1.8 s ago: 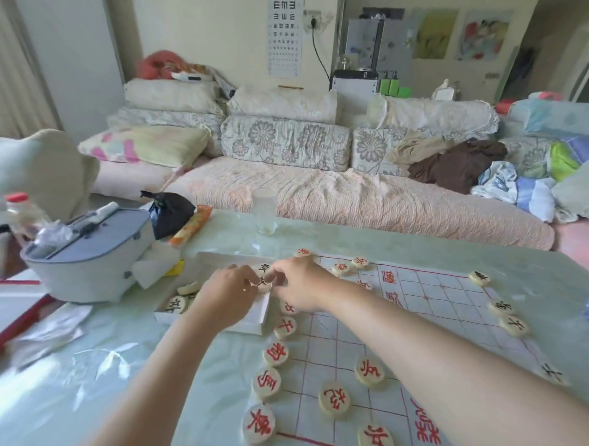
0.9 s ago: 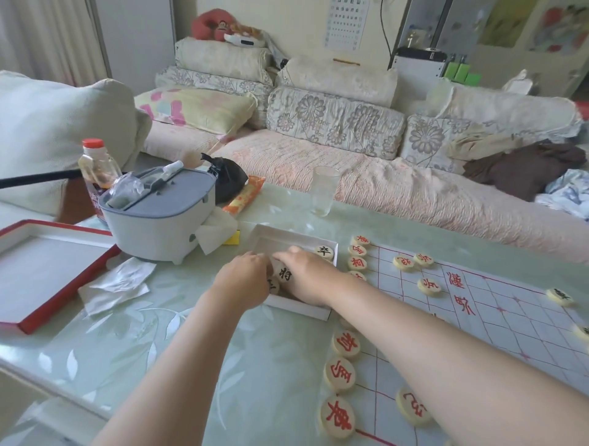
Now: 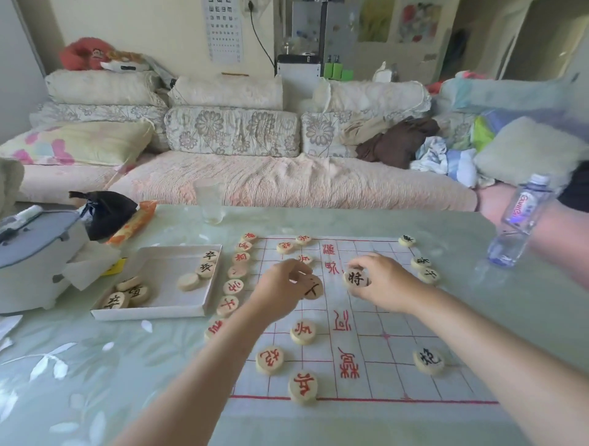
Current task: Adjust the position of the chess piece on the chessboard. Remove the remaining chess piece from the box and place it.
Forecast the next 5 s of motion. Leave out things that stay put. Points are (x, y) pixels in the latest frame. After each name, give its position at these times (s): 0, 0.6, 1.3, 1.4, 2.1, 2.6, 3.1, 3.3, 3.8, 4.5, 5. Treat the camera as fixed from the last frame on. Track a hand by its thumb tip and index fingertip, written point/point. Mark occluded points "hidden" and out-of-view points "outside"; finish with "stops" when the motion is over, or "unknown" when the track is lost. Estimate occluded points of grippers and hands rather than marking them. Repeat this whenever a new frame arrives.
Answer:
black general chess piece (将): (356, 278) (417, 290) (462, 273) (460, 279) (450, 286) (443, 290) stops
black soldier chess piece (卒): (311, 287) (379, 308) (448, 276) (437, 274) (379, 308) (380, 304) (374, 286) stops
left hand: (305, 277)/(309, 271) (377, 295)/(381, 293) (446, 267)/(447, 264) (435, 277)/(437, 269) (392, 267)/(403, 262) (376, 313)/(378, 290) (366, 287)/(370, 273) (355, 283)/(358, 265) (223, 281)/(229, 275) (167, 287)/(170, 269) (186, 287)/(186, 271)
right hand: (351, 289)/(347, 264) (411, 296)/(410, 283) (453, 279)/(459, 267) (454, 286)/(460, 282) (438, 275)/(429, 270) (384, 312)/(385, 306) (373, 290)/(383, 292) (368, 282)/(370, 266) (244, 281)/(239, 272) (174, 274)/(175, 274) (195, 261)/(190, 255)

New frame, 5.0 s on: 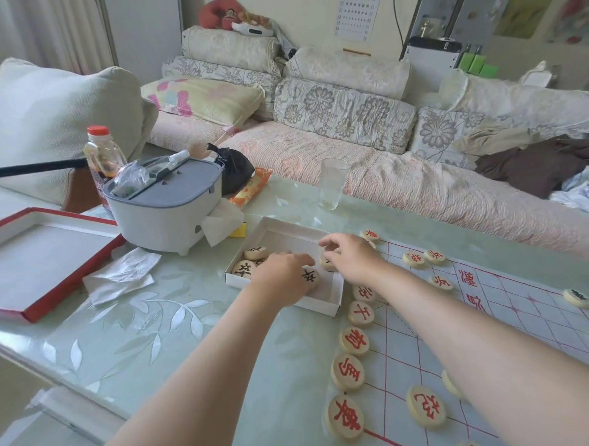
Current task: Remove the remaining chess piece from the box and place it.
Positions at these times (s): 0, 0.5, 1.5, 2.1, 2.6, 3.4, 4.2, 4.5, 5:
black soldier chess piece (卒): (308, 277) (307, 275) (495, 351) (522, 415) (534, 419) (578, 432) stops
black soldier chess piece (卒): (329, 262) (326, 260) (553, 360) (575, 416) (581, 426) outside outside stops
left hand: (316, 277)/(314, 258) (309, 273)/(301, 260) (533, 364)/(519, 346) outside/(558, 393) (567, 430)/(570, 410) outside (425, 312)/(430, 305) (287, 258)/(298, 250) (249, 256)/(262, 242)
right hand: (326, 251)/(318, 241) (322, 266)/(321, 246) (562, 383)/(552, 352) outside/(578, 405) outside/(567, 398) outside (459, 333)/(442, 311) (367, 270)/(354, 258) (331, 249)/(333, 246)

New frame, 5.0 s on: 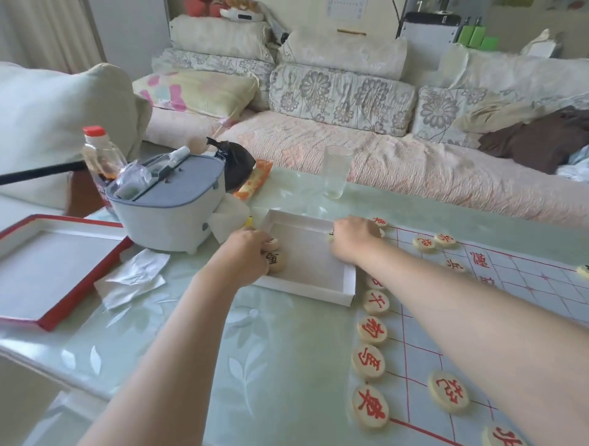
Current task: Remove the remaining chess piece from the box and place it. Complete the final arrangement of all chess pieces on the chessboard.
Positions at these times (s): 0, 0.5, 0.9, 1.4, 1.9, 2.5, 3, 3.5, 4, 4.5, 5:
black soldier chess piece (卒): (333, 236) (302, 255) (312, 259) (431, 264) (573, 289) (536, 284) stops
black soldier chess piece (卒): (266, 268) (266, 268) (273, 264) (418, 257) (523, 280) (527, 266) (535, 261) (514, 252) stops
left hand: (258, 251)/(270, 236) (245, 244)/(269, 231) (268, 257)/(278, 251) (410, 245)/(421, 233) (507, 266)/(514, 269) (520, 256)/(518, 253) (531, 249)/(524, 256) (506, 279)/(497, 261) (486, 249)/(479, 238) (324, 232)/(334, 224) (268, 253)/(277, 242)
right hand: (340, 239)/(342, 235) (295, 260)/(295, 242) (304, 265)/(303, 246) (421, 275)/(417, 255) (562, 298)/(563, 283) (535, 284)/(531, 266) (528, 272)/(526, 254) (509, 257)/(516, 253) (493, 246)/(488, 236) (355, 239)/(347, 227) (263, 270)/(281, 256)

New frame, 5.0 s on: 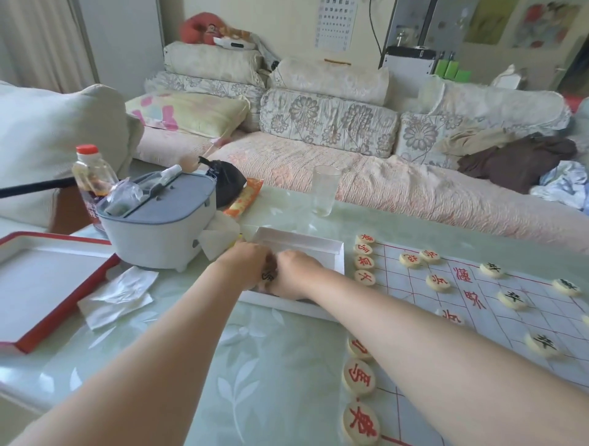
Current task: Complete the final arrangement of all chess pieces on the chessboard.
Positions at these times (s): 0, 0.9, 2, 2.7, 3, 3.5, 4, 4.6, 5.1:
black horse chess piece (馬): (269, 274) (466, 281) outside (579, 300) stops
black cannon chess piece (炮): (268, 259) (434, 286) (573, 344) (573, 344) (573, 344) (573, 328) (531, 289) stops
left hand: (258, 270)/(268, 259) (450, 288)/(444, 283) outside (569, 293)/(577, 286) (581, 304)/(584, 303) (579, 345)/(561, 328) (569, 349)/(551, 334) (516, 316)/(520, 314) (469, 389)/(472, 367)
right hand: (253, 287)/(271, 273) (464, 291)/(459, 273) outside outside/(588, 298) outside (587, 332)/(569, 316) (536, 289)/(533, 279) (529, 303)/(516, 296) (509, 400)/(492, 369)

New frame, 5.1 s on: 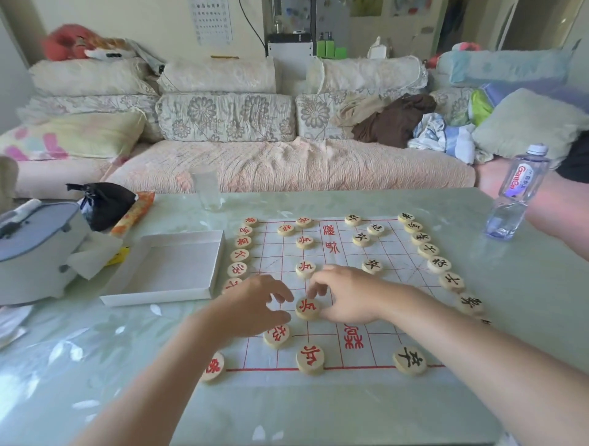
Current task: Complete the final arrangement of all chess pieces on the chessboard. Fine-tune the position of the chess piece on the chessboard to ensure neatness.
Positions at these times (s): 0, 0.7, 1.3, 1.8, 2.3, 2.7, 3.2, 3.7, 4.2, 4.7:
left hand: (289, 315)/(295, 299) (295, 366)/(302, 331) (319, 378)/(310, 344) (307, 315)/(302, 288) (305, 297)/(299, 272) (306, 275)/(298, 255) (293, 253)/(292, 239) (305, 242)/(298, 236) (281, 224)/(278, 213) (289, 230)/(284, 219)
right hand: (312, 312)/(307, 295) (312, 375)/(298, 337) (317, 377)/(308, 347) (300, 316)/(305, 303) (315, 286)/(306, 264) (305, 274)/(306, 265) (317, 246)/(312, 236) (301, 245)/(303, 241) (311, 222)/(311, 213) (296, 224)/(300, 207)

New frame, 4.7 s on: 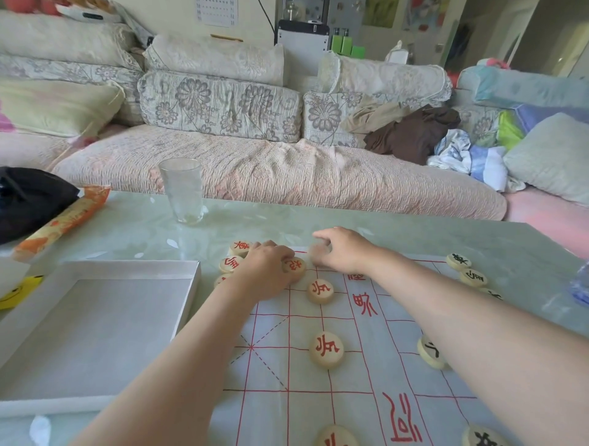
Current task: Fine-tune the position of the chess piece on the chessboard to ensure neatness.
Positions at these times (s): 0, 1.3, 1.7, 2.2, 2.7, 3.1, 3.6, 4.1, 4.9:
left hand: (300, 269)/(293, 250) (297, 270)/(285, 251) (296, 271)/(284, 252) (285, 305)/(283, 284) outside outside outside outside outside
right hand: (309, 259)/(314, 233) (314, 259)/(312, 251) (316, 259)/(314, 230) (305, 318)/(289, 300) outside outside outside outside outside

